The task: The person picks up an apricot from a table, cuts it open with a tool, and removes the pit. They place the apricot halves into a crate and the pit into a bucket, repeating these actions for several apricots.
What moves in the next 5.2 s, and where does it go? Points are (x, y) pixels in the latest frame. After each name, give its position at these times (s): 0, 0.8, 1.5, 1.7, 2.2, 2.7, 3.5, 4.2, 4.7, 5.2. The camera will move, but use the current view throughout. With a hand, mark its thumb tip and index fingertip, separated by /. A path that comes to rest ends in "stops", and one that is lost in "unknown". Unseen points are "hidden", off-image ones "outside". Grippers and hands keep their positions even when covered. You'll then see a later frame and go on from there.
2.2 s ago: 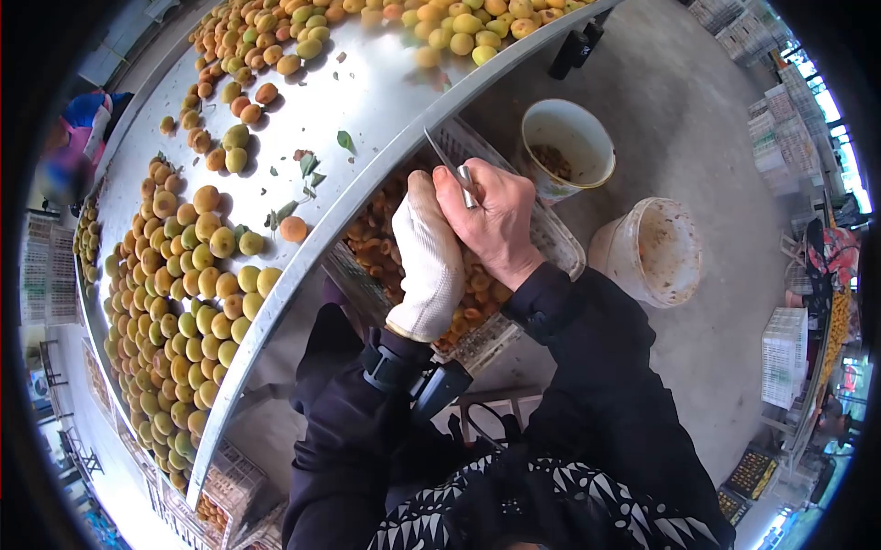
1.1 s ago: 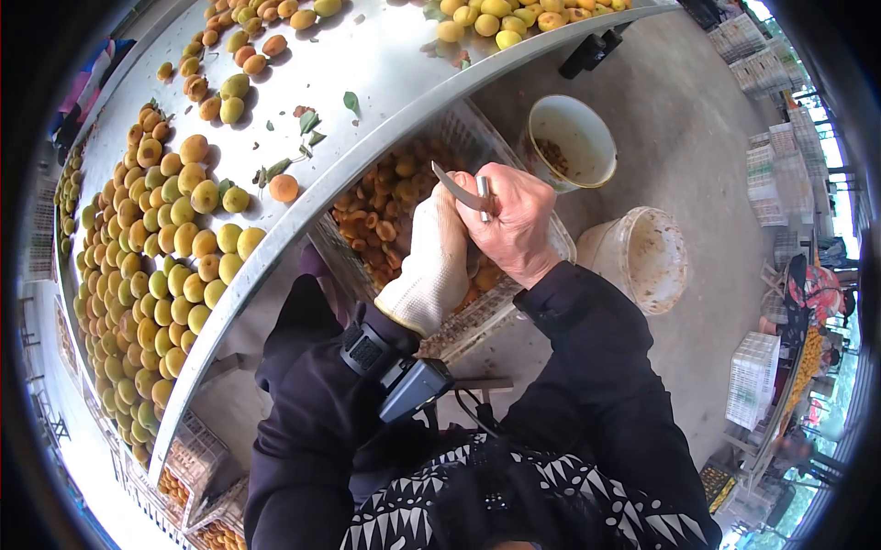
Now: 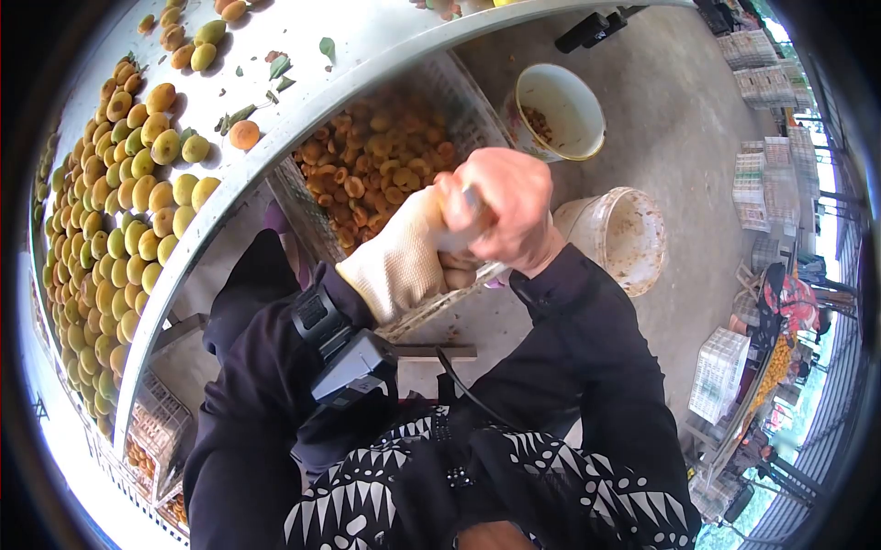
red-handled curved pitting knife: (471, 201) (555, 118) (533, 106) (537, 105) (617, 104) (652, 142) (590, 100) (575, 93) (567, 102) (568, 108)
yellow-orange apricot: hidden (500, 138) (447, 94) (418, 80) (375, 97) (431, 125) (412, 132) (412, 141) (414, 142) (426, 144)
left hand: (469, 182)/(475, 214) (451, 87)/(431, 64) (480, 118)/(456, 73) (435, 90)/(429, 73) (335, 48)/(407, 69) (457, 159)/(433, 76) (382, 87)/(408, 115) (382, 93)/(405, 115) (393, 92)/(414, 119) (419, 85)/(439, 119)
right hand: (440, 182)/(471, 193) (528, 92)/(520, 113) (481, 100)/(470, 106) (502, 80)/(474, 94) (563, 54)/(541, 60) (551, 42)/(535, 38) (530, 44)/(511, 54) (523, 45)/(501, 55) (538, 57)/(520, 67) (544, 61)/(527, 75)

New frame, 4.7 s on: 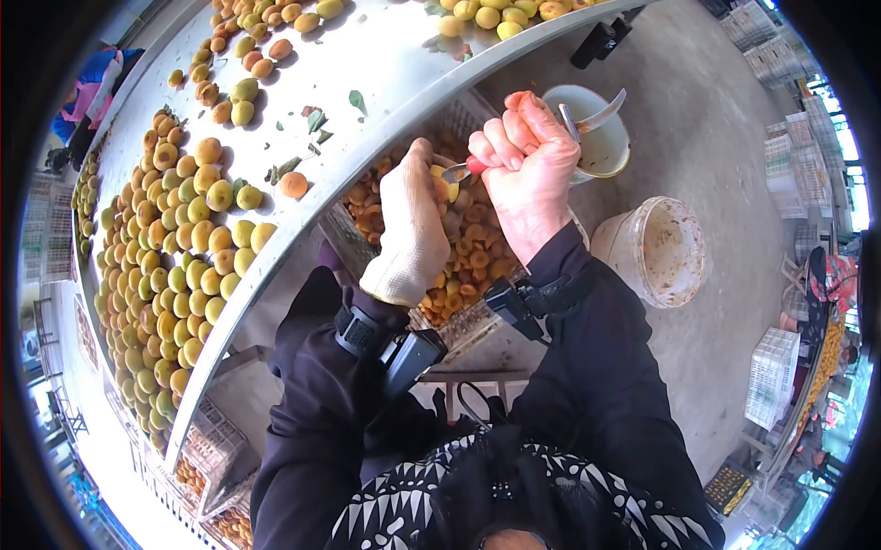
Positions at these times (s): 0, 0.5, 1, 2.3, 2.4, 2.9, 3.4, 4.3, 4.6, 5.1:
red-handled curved pitting knife: (567, 129) (572, 134) (583, 133) (548, 143) (595, 140) (645, 143) (621, 171) (588, 137) (583, 138) (635, 110)
yellow-orange apricot: (443, 183) (453, 185) (462, 180) (455, 142) (455, 146) (471, 169) (473, 179) (464, 193) (465, 192) (434, 150)
left hand: (418, 141)/(440, 162) (438, 133)/(461, 161) (440, 128)/(470, 160) (425, 96)/(469, 133) (416, 100)/(470, 135) (470, 130)/(477, 149) (435, 123)/(474, 153) (433, 133)/(471, 172) (441, 132)/(481, 176) (390, 101)/(452, 122)
right hand: (534, 92)/(520, 105) (542, 94)/(530, 110) (553, 93)/(538, 104) (512, 122)/(511, 148) (552, 108)/(547, 120) (612, 85)/(578, 81) (551, 115)/(535, 118) (563, 97)/(549, 116) (564, 101)/(549, 119) (602, 68)/(583, 86)

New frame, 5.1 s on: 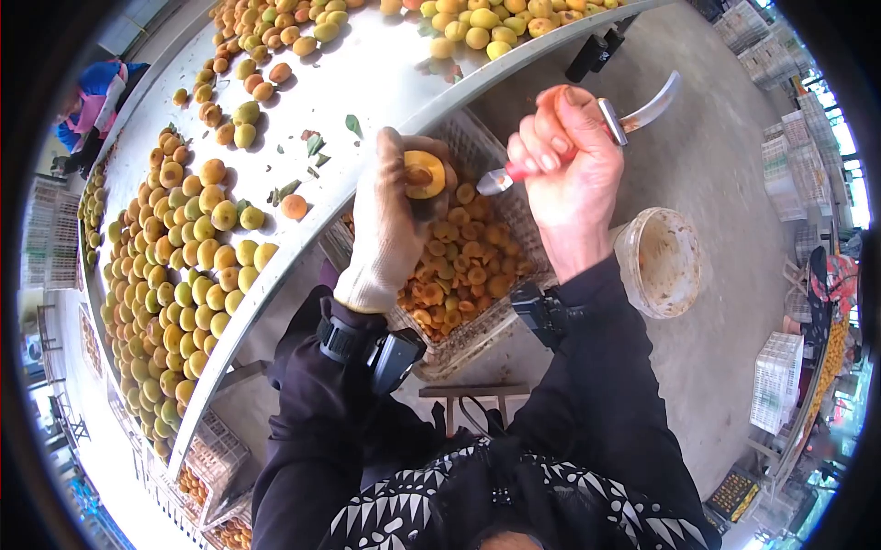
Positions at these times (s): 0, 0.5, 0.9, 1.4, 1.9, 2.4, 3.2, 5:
red-handled curved pitting knife: (608, 126) (506, 148) (494, 182) (504, 199) (625, 126) (467, 166) (432, 186) (433, 192)
yellow-orange apricot: (421, 175) (452, 144) (446, 161) (424, 184) hidden hidden hidden hidden
left hand: (378, 130)/(438, 147) (452, 151)/(454, 129) (442, 168)/(439, 138) (395, 165)/(424, 159) (411, 224)/(398, 188) (247, 168)/(237, 161) (233, 249)/(223, 242) (225, 257)/(209, 251)
right hand: (575, 88)/(557, 107) (466, 137)/(459, 159) (449, 178)/(451, 179) (449, 202)/(455, 193) (602, 117)/(604, 119) (463, 187)/(463, 174) (431, 204)/(430, 195) (429, 210)/(427, 201)

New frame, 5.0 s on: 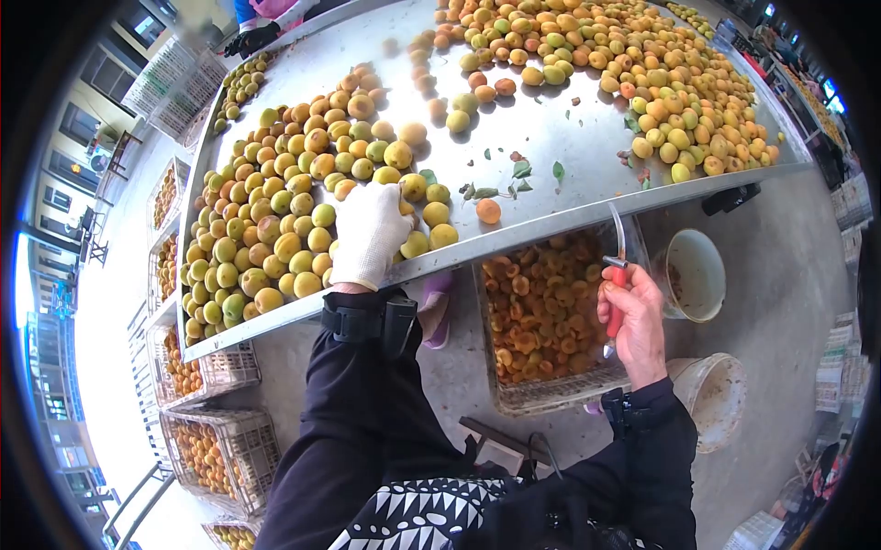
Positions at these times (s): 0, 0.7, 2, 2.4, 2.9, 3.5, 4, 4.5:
red-handled curved pitting knife: (618, 269) (613, 296) (602, 295) (598, 284) (606, 283) (618, 282) stops
yellow apricot: hidden (577, 222) (608, 241) (601, 234) (606, 227) (613, 229) (615, 228) (624, 240)
left hand: (406, 214)/(391, 198) (581, 241)/(566, 194) (620, 262)/(603, 213) (609, 242)/(597, 205) (613, 218)/(606, 220) (610, 207)/(613, 216) (635, 243)/(610, 210) (631, 234)/(621, 239)
right hand: (610, 281)/(609, 273) (598, 313)/(606, 298) (588, 308)/(603, 296) (586, 299)/(602, 290) (593, 291)/(614, 284) (604, 287)/(627, 284) (600, 290)/(621, 286) (610, 292)/(626, 287)

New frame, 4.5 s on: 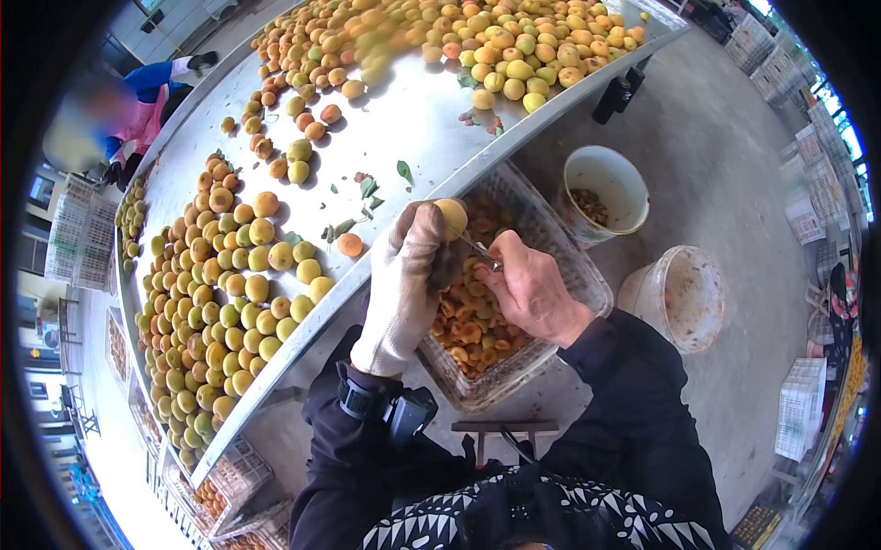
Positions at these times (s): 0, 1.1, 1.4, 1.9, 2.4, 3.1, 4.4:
red-handled curved pitting knife: (487, 257) (507, 208) (512, 211) (523, 210) (522, 207) (542, 195) (527, 217)
yellow apricot: (449, 219) hidden hidden hidden (467, 223) (502, 215) (472, 240)
left hand: (442, 214)/(456, 216) (488, 243)/(472, 209) (482, 235)/(479, 211) (465, 212)/(477, 205) (455, 219)/(460, 190) (435, 206)/(454, 192) (496, 264)/(466, 218)
right hand: (483, 267)/(497, 255) (487, 215)/(476, 221) (483, 218)/(474, 220) (493, 213)/(488, 212) (485, 224)/(484, 216) (527, 212)/(506, 203) (508, 238)/(507, 233)

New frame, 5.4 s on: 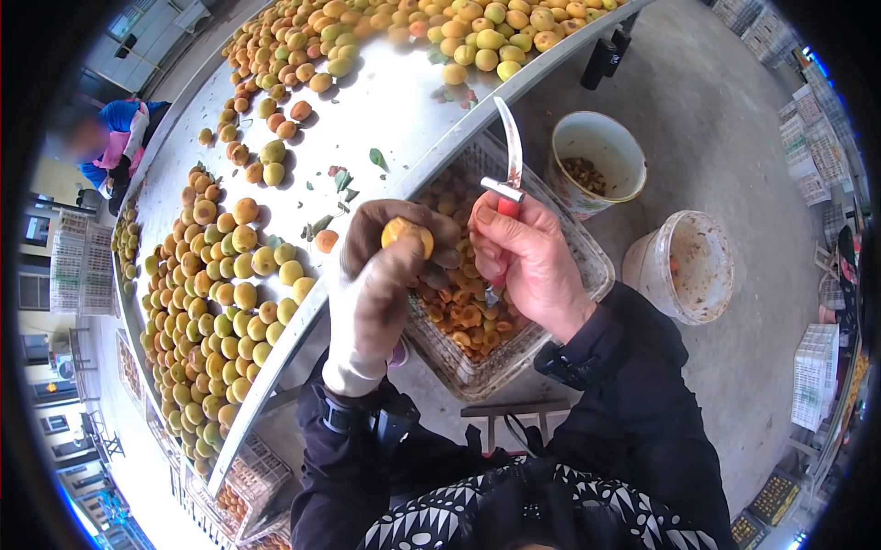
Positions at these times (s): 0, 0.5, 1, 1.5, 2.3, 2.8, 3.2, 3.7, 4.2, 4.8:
red-handled curved pitting knife: (507, 194) (573, 165) (580, 184) (561, 170) (554, 183) (465, 254) (480, 271) (531, 216) (648, 130) (555, 167)
yellow apricot: (406, 239) (412, 246) (456, 257) (460, 265) (446, 251) (438, 242) (468, 257) (494, 251) hidden hidden
left hand: (417, 245)/(419, 218) (368, 209)/(428, 219) (469, 272)/(451, 202) (446, 215)/(472, 237) (453, 205)/(482, 235) (415, 207)/(454, 212) (484, 266)/(484, 245) (492, 243)/(503, 234) (410, 268)/(411, 244) (321, 236)/(312, 220)
right hand: (478, 212)/(484, 217) (558, 138)/(547, 200) (528, 176)/(544, 226) (530, 147)/(535, 215) (537, 146)/(546, 207) (457, 259)/(456, 244) (487, 266)/(493, 256) (500, 229)/(507, 229) (620, 133)/(623, 130) (521, 181)/(518, 182)

